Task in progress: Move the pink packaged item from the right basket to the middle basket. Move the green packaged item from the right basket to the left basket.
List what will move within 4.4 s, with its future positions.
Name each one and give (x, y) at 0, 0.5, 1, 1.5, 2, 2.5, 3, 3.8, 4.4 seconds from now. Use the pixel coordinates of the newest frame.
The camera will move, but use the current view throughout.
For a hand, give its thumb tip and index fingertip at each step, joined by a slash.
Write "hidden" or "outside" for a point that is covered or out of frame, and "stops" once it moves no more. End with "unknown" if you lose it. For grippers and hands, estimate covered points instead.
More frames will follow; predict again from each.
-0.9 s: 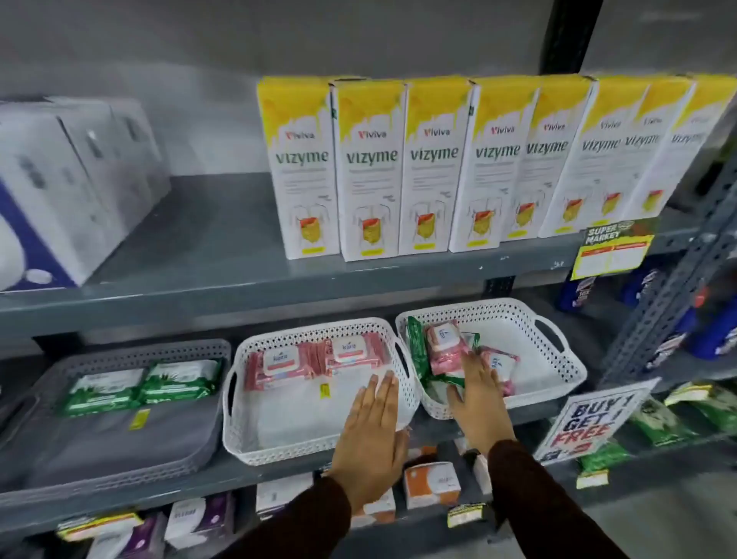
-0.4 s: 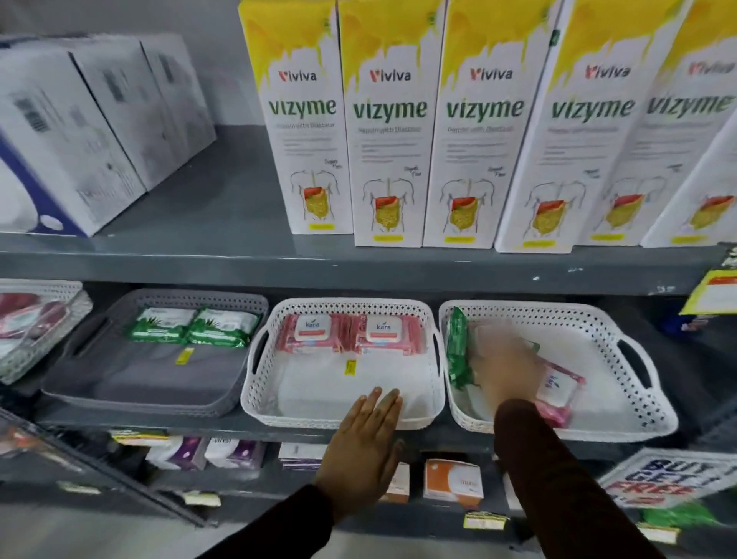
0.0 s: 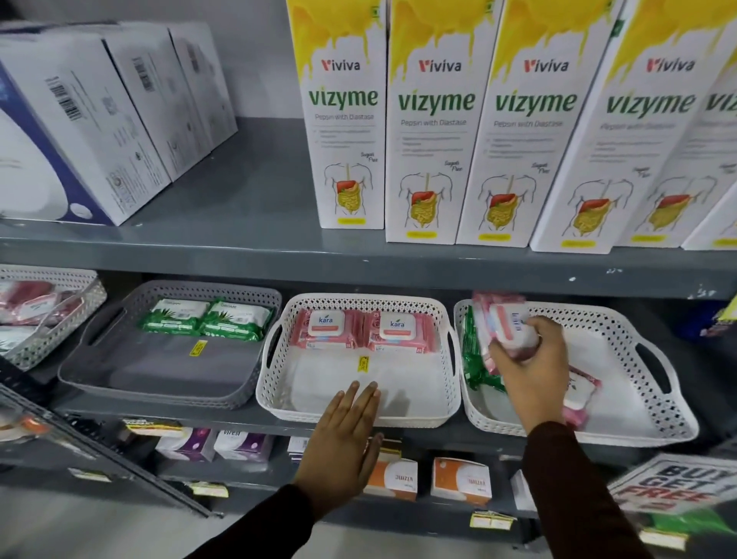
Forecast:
pink Kara wipes pack: (507, 325) (396, 351) (406, 363) stops
green wipes pack: (471, 348) (471, 348) (474, 346) (499, 323) (271, 331) (220, 342) (222, 353) stops
green wipes pack: (492, 375) (492, 375) (492, 375) (492, 375) (492, 375) (492, 375) (492, 375) (514, 345) (340, 320)
left hand: (379, 433)/(377, 390) (363, 435)/(362, 394) (401, 432)/(396, 397) (356, 427)/(354, 389) (215, 407)/(205, 374) (177, 416)/(174, 380) (278, 416)/(281, 374) (348, 422)/(354, 392) (282, 414)/(285, 381)
right hand: (491, 346)/(521, 323) (389, 369)/(400, 350) (465, 337)/(489, 343) (502, 321)/(509, 323) (274, 334)/(287, 304) (233, 350)/(223, 336) (345, 325)/(346, 314) (495, 360)/(536, 349) (334, 353)/(356, 313)

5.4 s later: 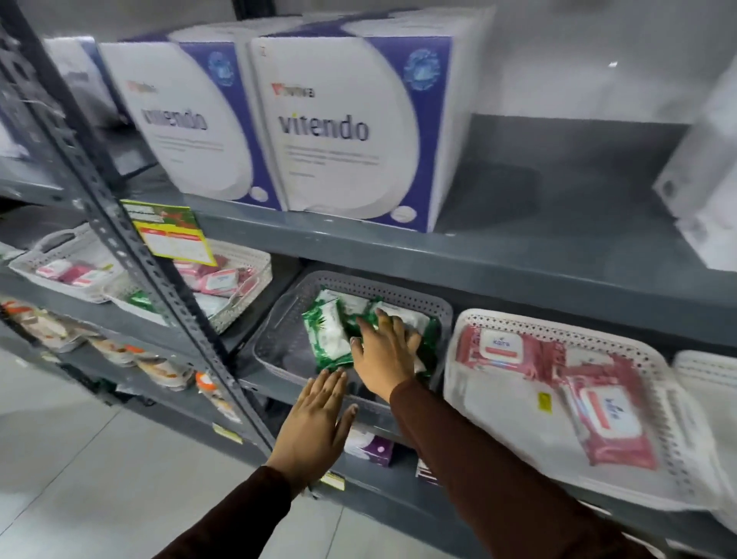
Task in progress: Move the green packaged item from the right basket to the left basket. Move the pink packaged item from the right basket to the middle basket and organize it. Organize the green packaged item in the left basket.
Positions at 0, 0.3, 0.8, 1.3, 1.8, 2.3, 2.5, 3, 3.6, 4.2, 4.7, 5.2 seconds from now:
pink Kara wipes pack: (609, 415) (609, 415) (609, 415) (625, 423) (643, 431) (588, 435) (598, 441) (602, 430) (598, 416) (590, 413) stops
green wipes pack: (328, 334) (328, 334) (328, 334) (328, 334) (328, 334) (328, 334) (328, 334) (328, 334) (328, 334) (333, 356) (336, 341) (343, 345)
pink Kara wipes pack: outside outside outside (587, 385) (507, 386) (496, 420) (504, 420) (509, 401) (514, 399) (505, 395) stops
left hand: (356, 406)/(345, 371) (514, 442)/(509, 398) (665, 513)/(642, 467) (537, 470)/(517, 432) (513, 411)/(530, 379) (496, 407)/(525, 399) (519, 413)/(537, 406) (527, 416)/(521, 369) (495, 373)/(504, 344) (312, 353)/(337, 327) (326, 349)/(342, 318) (348, 320)/(352, 296)
right hand: (356, 339)/(360, 321) (551, 366)/(551, 350) outside (614, 415)/(645, 384) (574, 402)/(581, 374) (625, 456)/(589, 412) (634, 467)/(592, 424) (624, 455)/(590, 398) (608, 432)/(595, 391) (398, 370)/(382, 344) (366, 373)/(373, 331) (379, 329)/(396, 307)

